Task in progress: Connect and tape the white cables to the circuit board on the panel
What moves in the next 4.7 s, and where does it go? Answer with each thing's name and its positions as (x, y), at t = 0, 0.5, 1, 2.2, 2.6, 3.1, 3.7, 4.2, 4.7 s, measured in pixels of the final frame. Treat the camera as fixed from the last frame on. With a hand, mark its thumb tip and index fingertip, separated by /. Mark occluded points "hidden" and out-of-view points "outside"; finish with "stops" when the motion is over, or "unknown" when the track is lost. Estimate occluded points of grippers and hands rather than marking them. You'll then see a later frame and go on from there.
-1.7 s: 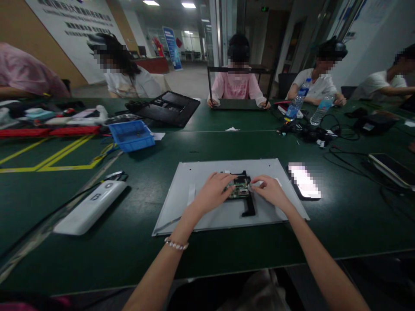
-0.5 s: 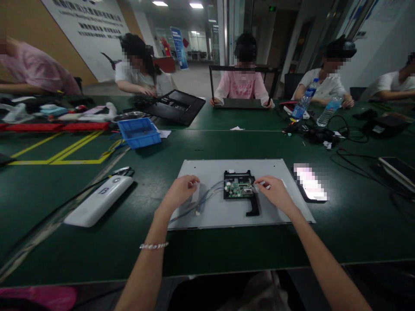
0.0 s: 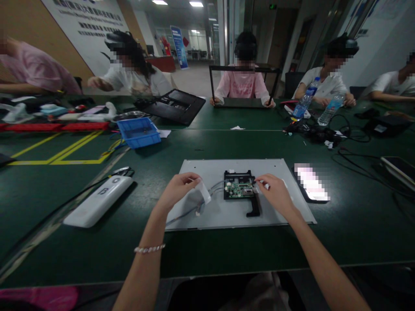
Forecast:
small white tape piece: (256, 187) (256, 189) (256, 190) (256, 190) (256, 190) (255, 189) (255, 189) (258, 187) (265, 184)
left hand: (199, 180)/(201, 182) (203, 184)/(204, 175) (206, 196)/(211, 188) (212, 205)/(213, 187) (204, 179)/(206, 172) (205, 189)/(208, 186) (208, 193)/(211, 188) (207, 187)/(211, 187) (204, 186)/(208, 184)
right hand: (261, 184)/(255, 183) (254, 186)/(246, 178) (213, 211)/(207, 209) (239, 216)/(232, 203) (263, 181)/(257, 178) (261, 186)/(256, 184) (257, 192)/(254, 188) (262, 185)/(261, 187) (271, 180)/(268, 176)

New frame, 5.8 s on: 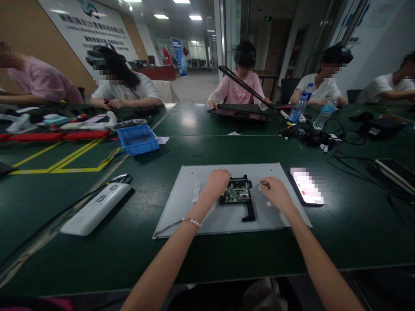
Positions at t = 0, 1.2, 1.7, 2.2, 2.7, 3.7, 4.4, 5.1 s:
left hand: (228, 178)/(229, 182) (231, 198)/(229, 173) (229, 202)/(227, 173) (228, 203)/(228, 175) (228, 203)/(226, 174) stops
right hand: (264, 186)/(260, 183) (263, 188)/(261, 188) (265, 185)/(262, 184) (266, 190)/(261, 187) (260, 182)/(256, 178) (241, 176)/(240, 178) stops

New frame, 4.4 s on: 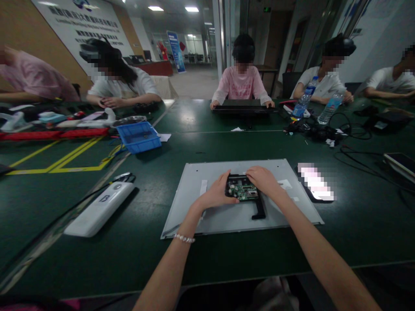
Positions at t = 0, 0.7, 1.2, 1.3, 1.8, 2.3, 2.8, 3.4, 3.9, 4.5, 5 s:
small white tape piece: hidden hidden hidden hidden (271, 186) (262, 187) (260, 190) stops
left hand: (237, 202)/(231, 170) (237, 201)/(230, 169) (237, 201)/(230, 166) (237, 202)/(231, 166) (248, 196)/(254, 178) (248, 195)/(255, 187) (254, 202)/(262, 193) (253, 201)/(262, 188) (253, 201)/(262, 193) (254, 199)/(261, 188) (202, 186)/(206, 175)
right hand: (249, 176)/(246, 178) (247, 175)/(245, 176) (251, 172)/(247, 172) (257, 172)/(253, 170) (273, 184)/(269, 182) (266, 188)/(263, 186) (261, 190)/(259, 189) (265, 189)/(262, 187) (262, 191)/(260, 190) (266, 188)/(263, 187) (266, 188)/(262, 187)

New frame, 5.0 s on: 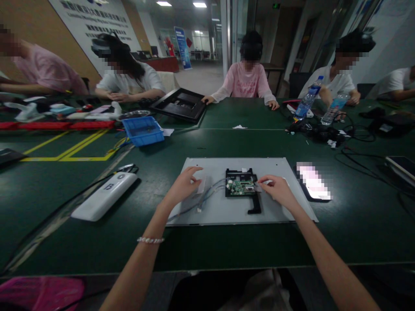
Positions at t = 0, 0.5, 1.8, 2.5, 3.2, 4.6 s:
long white tape strip: (202, 186) (204, 184) (208, 193) stops
left hand: (200, 180)/(205, 170) (202, 178)/(204, 178) (206, 189)/(211, 189) (210, 195)/(213, 186) stops
right hand: (262, 184)/(259, 184) (262, 185)/(258, 185) (213, 215)/(207, 211) (207, 233)/(205, 215) (207, 223)/(207, 210) (224, 219)/(220, 205)

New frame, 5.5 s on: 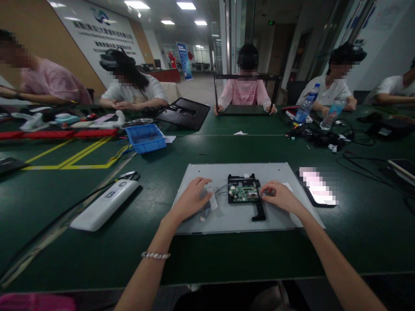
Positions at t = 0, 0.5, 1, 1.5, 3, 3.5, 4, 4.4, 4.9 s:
long white tape strip: (212, 199) (206, 196) (204, 192) stops
small white tape piece: (261, 194) (272, 189) hidden hidden (274, 190) (274, 190) hidden hidden hidden
small white tape piece: (246, 175) (246, 175) (246, 175) (246, 175) (246, 175) (262, 175) (253, 175) (247, 175) (247, 175)
left hand: (210, 193)/(214, 184) (205, 187)/(211, 187) (202, 184)/(208, 176) (202, 183)/(206, 180) (243, 184)/(242, 172) (242, 187)/(237, 171) stops
right hand: (264, 196)/(262, 194) (274, 186)/(272, 183) (270, 184)/(266, 178) (251, 176)/(247, 176) (274, 180)/(272, 178) (265, 174)/(262, 175) (252, 177)/(248, 178) stops

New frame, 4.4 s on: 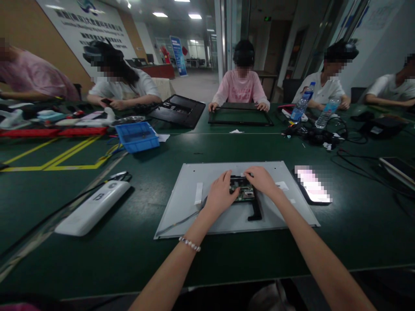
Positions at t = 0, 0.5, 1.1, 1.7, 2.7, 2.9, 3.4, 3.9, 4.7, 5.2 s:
long white tape strip: (198, 194) (198, 194) (198, 194) (198, 194) (198, 194) (198, 194) (195, 190) (207, 199) stops
small white tape piece: hidden hidden (269, 187) (259, 186) (258, 190) (258, 192) (258, 193) (258, 193) (258, 193) hidden
left hand: (237, 188)/(232, 171) (238, 188)/(233, 171) (238, 188)/(232, 171) (239, 186)/(243, 175) (229, 180)/(234, 172) (200, 184)/(203, 173) (193, 179)/(195, 179) (204, 189)/(206, 189) (206, 206)/(211, 195) (206, 204)/(207, 187)
right hand: (246, 174)/(244, 177) (246, 175)/(243, 176) (273, 186)/(268, 182) (264, 185)/(261, 186) (265, 186)/(261, 185) (263, 188)/(258, 187) (264, 185)/(260, 185) (224, 210)/(215, 200) (208, 243)/(206, 218) (246, 207)/(238, 199)

